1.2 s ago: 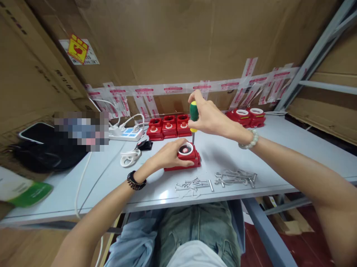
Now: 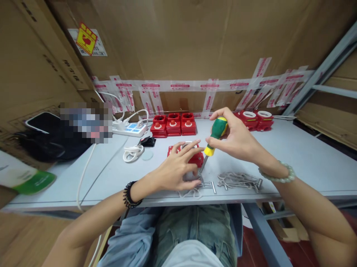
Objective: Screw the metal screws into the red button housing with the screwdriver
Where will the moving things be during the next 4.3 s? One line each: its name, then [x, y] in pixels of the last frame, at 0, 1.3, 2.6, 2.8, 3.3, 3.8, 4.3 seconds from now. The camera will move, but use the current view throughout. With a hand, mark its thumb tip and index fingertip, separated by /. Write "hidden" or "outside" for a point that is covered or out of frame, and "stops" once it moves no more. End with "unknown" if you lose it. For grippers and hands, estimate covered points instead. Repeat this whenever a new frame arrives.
green and yellow screwdriver: [213, 141] [215, 134] [206, 135] [204, 135] [204, 137] [201, 138] [200, 136]
left hand: [200, 180]/[195, 174] [192, 165]/[196, 143] stops
right hand: [209, 140]/[212, 122] [209, 131]/[218, 119] [188, 120]/[211, 127] [194, 126]/[204, 128] [195, 131]/[201, 129] [195, 136]/[194, 134] [196, 138]/[200, 131]

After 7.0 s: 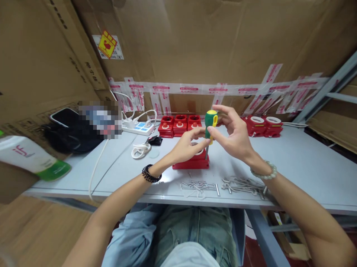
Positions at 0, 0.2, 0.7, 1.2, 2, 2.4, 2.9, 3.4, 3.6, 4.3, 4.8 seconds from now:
green and yellow screwdriver: [210, 130] [209, 131] [208, 130] [211, 131] [214, 129] [220, 125] [220, 125] [221, 125] [220, 125] [222, 123] [216, 128]
left hand: [212, 140]/[212, 135] [215, 144]/[207, 137] [213, 142]/[210, 140] [213, 144]/[212, 142] [209, 159]/[208, 153] [207, 158]/[205, 158] [208, 156]/[207, 155] [208, 155]/[205, 156] [209, 155]/[207, 154] [209, 157]/[208, 153] [200, 163]/[203, 144]
right hand: [208, 130]/[211, 108] [206, 133]/[208, 124] [208, 134]/[209, 113] [209, 135]/[208, 118] [209, 134]/[211, 124] [214, 127]/[219, 120] [215, 128]/[219, 119] [215, 128]/[220, 120] [215, 128]/[220, 121] [216, 126]/[221, 119] [210, 132]/[215, 123]

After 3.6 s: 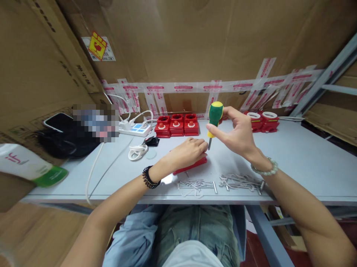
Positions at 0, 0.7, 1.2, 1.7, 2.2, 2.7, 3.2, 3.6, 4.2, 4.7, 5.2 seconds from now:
green and yellow screwdriver: [213, 123] [215, 121] [210, 126] [212, 125] [206, 130] [210, 128] [211, 129] [211, 128] [209, 140] [210, 140] [222, 129]
left hand: [205, 153]/[203, 152] [205, 155]/[204, 151] [197, 161]/[199, 142] [196, 161]/[199, 142] [197, 160]/[198, 144] [198, 161]/[198, 148] [198, 161]/[198, 147] [198, 161]/[198, 147] [198, 160]/[201, 143] [205, 177]/[198, 171] [197, 170]/[201, 169]
right hand: [208, 126]/[214, 119] [210, 124]/[214, 117] [204, 131]/[208, 121] [206, 128]/[214, 120] [200, 135]/[209, 126] [203, 130]/[210, 111] [205, 125]/[205, 111] [203, 127]/[207, 113] [197, 138]/[206, 127] [198, 138]/[207, 129] [210, 124]/[221, 114]

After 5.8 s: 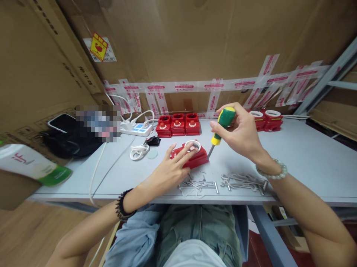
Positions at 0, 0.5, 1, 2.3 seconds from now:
green and yellow screwdriver: [220, 130] [219, 131] [221, 128] [197, 123]
red button housing with white ring: [190, 156] [190, 155] [189, 156] [207, 154]
left hand: [187, 173]/[185, 174] [196, 173]/[199, 172] [182, 169]/[179, 144] [203, 166]/[197, 152]
right hand: [207, 126]/[218, 115] [209, 127]/[216, 117] [212, 122]/[222, 112] [190, 117]/[196, 110]

